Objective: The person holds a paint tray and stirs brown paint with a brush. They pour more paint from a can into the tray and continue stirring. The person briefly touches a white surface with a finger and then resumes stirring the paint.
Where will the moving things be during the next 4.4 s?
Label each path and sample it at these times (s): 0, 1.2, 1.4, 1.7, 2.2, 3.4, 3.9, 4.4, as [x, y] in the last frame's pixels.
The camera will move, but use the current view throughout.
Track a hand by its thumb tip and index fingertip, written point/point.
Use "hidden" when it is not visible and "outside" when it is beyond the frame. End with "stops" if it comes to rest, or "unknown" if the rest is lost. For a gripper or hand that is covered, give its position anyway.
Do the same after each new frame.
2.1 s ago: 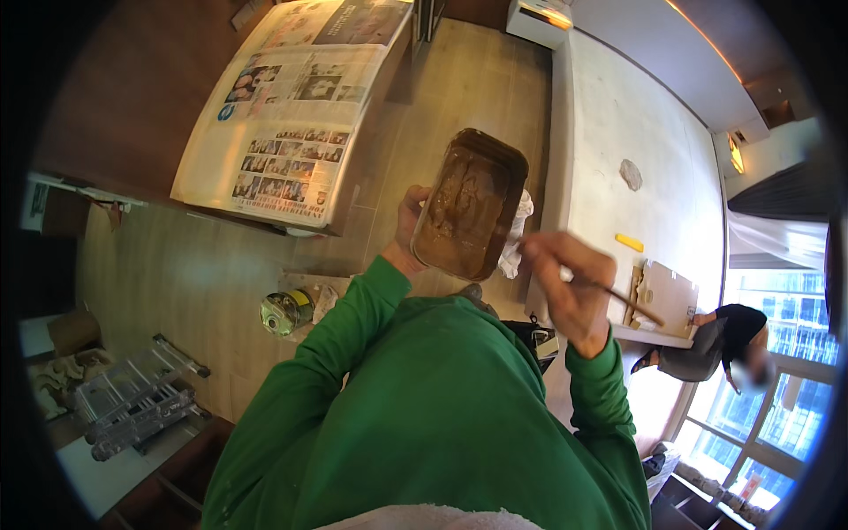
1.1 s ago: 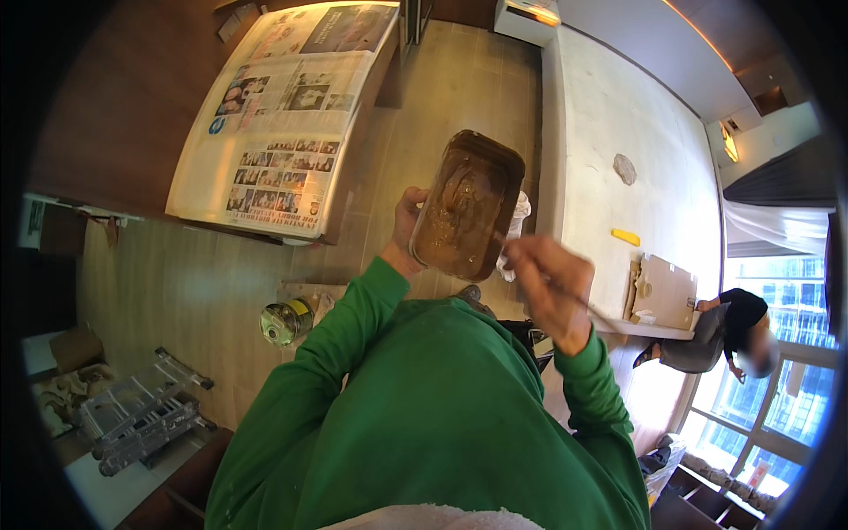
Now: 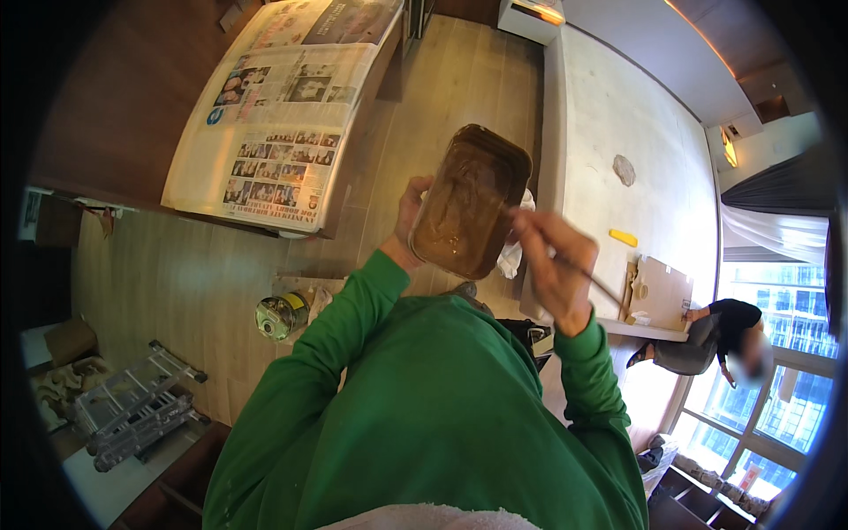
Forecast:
rectangular paint tray: [470, 201] [470, 201] [474, 208] [474, 208] [477, 216] [458, 226] stops
long thin paintbrush: [550, 249] [536, 256] [572, 224] [578, 254] [555, 267] [551, 257] [535, 265] [541, 267]
white rag: [511, 252] [524, 208] [517, 247] [516, 246] [518, 266] [499, 271] [498, 276] [499, 268]
left hand: [422, 173]/[473, 173] [425, 176]/[475, 176] [426, 179]/[477, 180] [424, 181]/[476, 182] [427, 187]/[483, 190] [413, 199]/[467, 202] [412, 195]/[463, 196] [416, 194]/[462, 195]
right hand: [521, 230]/[519, 221] [517, 227]/[510, 220] [547, 217]/[542, 213] [547, 231]/[540, 222] [527, 243]/[525, 233] [519, 232]/[515, 225] [504, 242]/[498, 235] [525, 271]/[509, 267]

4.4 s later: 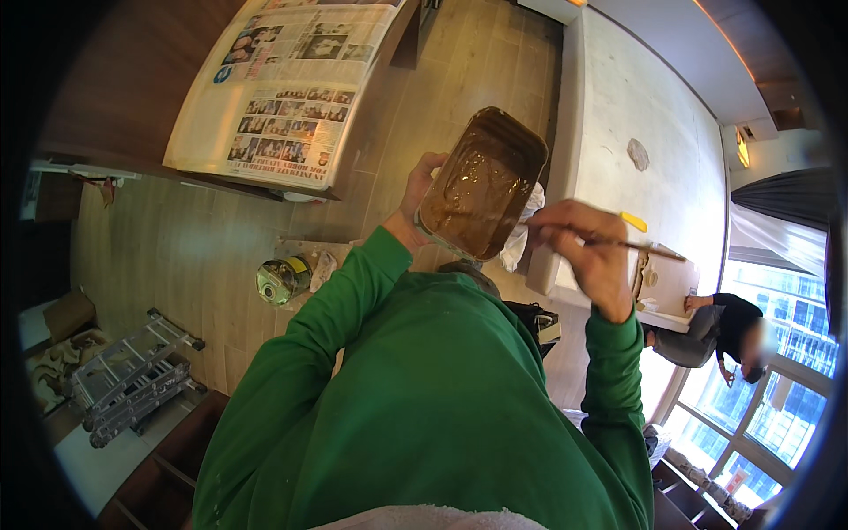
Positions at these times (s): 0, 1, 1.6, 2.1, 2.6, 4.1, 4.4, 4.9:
rectangular paint tray: [482, 184] [501, 192] [496, 178] [498, 172] [502, 176] [492, 186] [496, 195] [490, 205]
long thin paintbrush: [570, 232] [591, 258] [599, 213] [589, 227] [578, 211] [557, 254] [563, 230] [534, 276]
white rag: [521, 232] [540, 233] [537, 225] [544, 202] [554, 173] [544, 190] [543, 213] [539, 209]
left hand: [437, 150]/[487, 153] [459, 156]/[508, 164] [448, 144]/[498, 149] [443, 148]/[506, 149] [444, 153]/[510, 151] [438, 162]/[501, 163] [442, 166]/[507, 171] [445, 176]/[504, 179]
right hand: [552, 235]/[536, 229] [566, 245]/[553, 237] [592, 204]/[583, 193] [576, 208]/[575, 205] [556, 201]/[558, 195] [545, 233]/[544, 226] [555, 232]/[549, 224] [531, 242]/[529, 235]

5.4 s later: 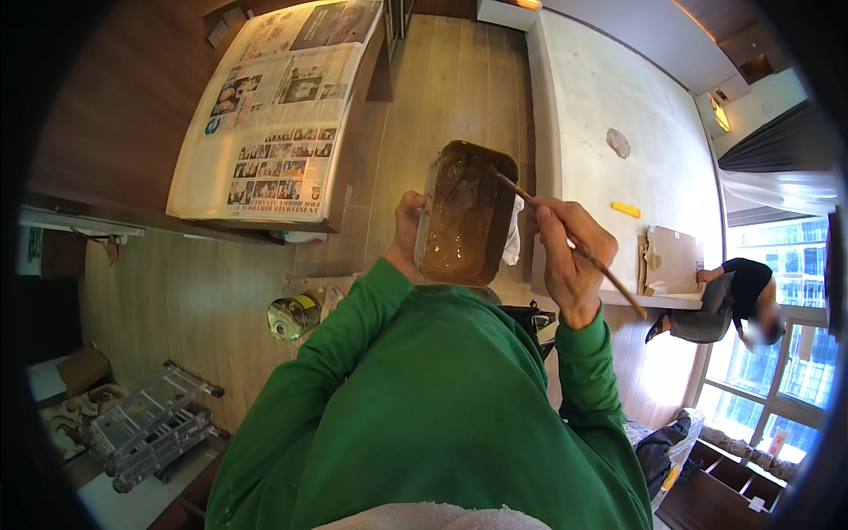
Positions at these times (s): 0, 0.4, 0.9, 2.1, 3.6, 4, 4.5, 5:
rectangular paint tray: [466, 213] [457, 213] [443, 201] [455, 198] [481, 177] [481, 177] [471, 177] [467, 177]
long thin paintbrush: [562, 228] [518, 234] [515, 253] [544, 216] [572, 174] [569, 174] [550, 250] [561, 231]
white rag: [513, 236] [503, 249] [484, 245] [485, 254] [521, 213] [521, 213] [515, 207] [507, 213]
left hand: [422, 193]/[484, 189] [407, 188]/[471, 187] [402, 177]/[446, 173] [421, 170]/[451, 167] [433, 145]/[482, 146] [432, 146]/[476, 142] [427, 147]/[471, 143] [424, 148]/[463, 142]
right hand: [526, 220]/[521, 214] [503, 233]/[498, 224] [490, 233]/[481, 228] [513, 222]/[497, 213] [549, 174]/[545, 166] [549, 176]/[545, 166] [538, 221]/[523, 215] [539, 242]/[529, 232]

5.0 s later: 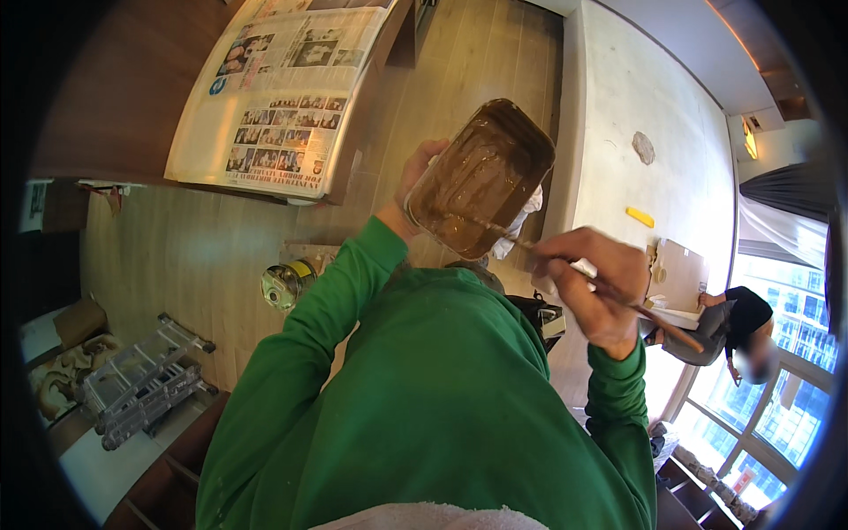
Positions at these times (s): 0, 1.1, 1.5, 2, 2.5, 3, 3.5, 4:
long thin paintbrush: [572, 268] [589, 201] [584, 189] [595, 211] [596, 188] [602, 202] [597, 216] [605, 220]
white rag: [518, 225] [514, 229] [521, 226] [522, 228] [513, 235] [504, 241] stops
right hand: [546, 274]/[538, 262] [560, 206]/[548, 190] [568, 190]/[562, 176] [570, 190]/[567, 183] [569, 177]/[563, 179] [568, 202]/[553, 203] [560, 223]/[547, 216] [572, 221]/[559, 212]

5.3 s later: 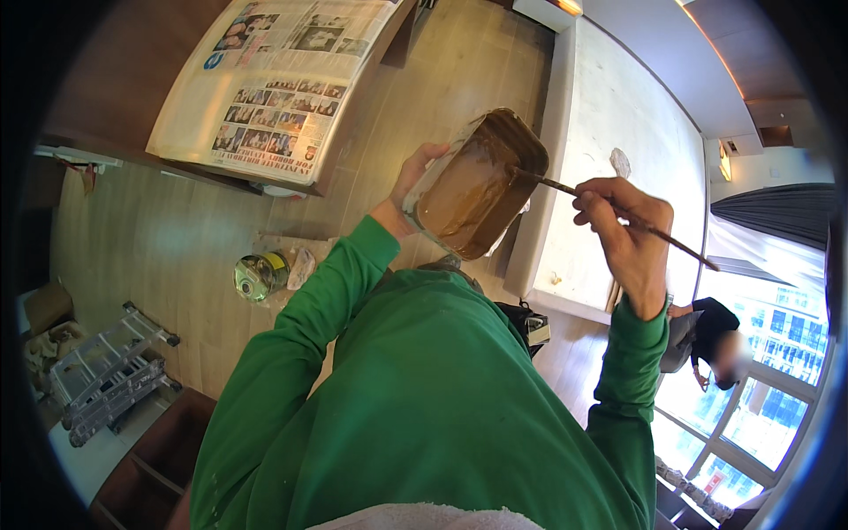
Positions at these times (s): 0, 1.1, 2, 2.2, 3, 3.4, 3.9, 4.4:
rectangular paint tray: [476, 184] [464, 169] [467, 173] [462, 169] [457, 168] [451, 162] [463, 163] [472, 169]
long thin paintbrush: [615, 211] [585, 185] [582, 188] [537, 252] [543, 265] [562, 251] [584, 235] [587, 240]
white rag: [507, 233] [500, 215] [501, 220] [501, 210] [495, 209] [491, 207] [500, 210] [508, 215]
left hand: [438, 142]/[483, 151] [419, 132]/[466, 135] [421, 134]/[469, 138] [419, 134]/[468, 138] [412, 132]/[460, 136] [406, 128]/[454, 129] [415, 127]/[466, 130] [429, 132]/[475, 136]
right hand: [587, 198]/[578, 192] [558, 184]/[547, 174] [555, 187]/[544, 180] [532, 228]/[518, 218] [534, 238]/[521, 228] [549, 243]/[537, 232] [559, 213]/[545, 203] [554, 217]/[545, 210]

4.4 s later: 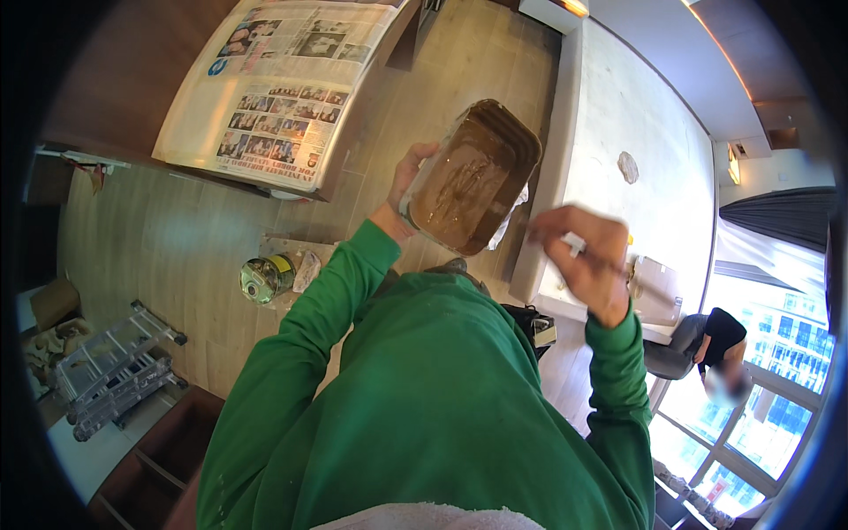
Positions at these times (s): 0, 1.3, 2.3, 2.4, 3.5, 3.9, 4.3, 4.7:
rectangular paint tray: [470, 178] [448, 177] [442, 223] [443, 225] [432, 230] [424, 235] [431, 242] [388, 236]
long thin paintbrush: [583, 253] [529, 242] [523, 171] [518, 172] [485, 211] [471, 228] [483, 245] [453, 238]
white rag: [506, 224] [485, 223] [478, 260] [478, 261] [344, 332] [272, 313] [254, 322] [231, 324]
gold metal can: [266, 277] [266, 277] [266, 277] [266, 277] [266, 277] [266, 277] [266, 280] [234, 298]
left hand: [427, 140]/[473, 144] [401, 146]/[447, 145] [398, 195]/[427, 192] [397, 199]/[425, 195] [328, 327]/[314, 316] [274, 306]/[262, 286] [276, 306]/[260, 280] [236, 333]/[228, 289]
right hand: [549, 229]/[540, 221] [509, 234]/[504, 224] [484, 165]/[465, 154] [475, 169]/[455, 158] [457, 201]/[449, 198] [446, 212]/[443, 206] [460, 226]/[456, 218] [420, 223]/[421, 205]

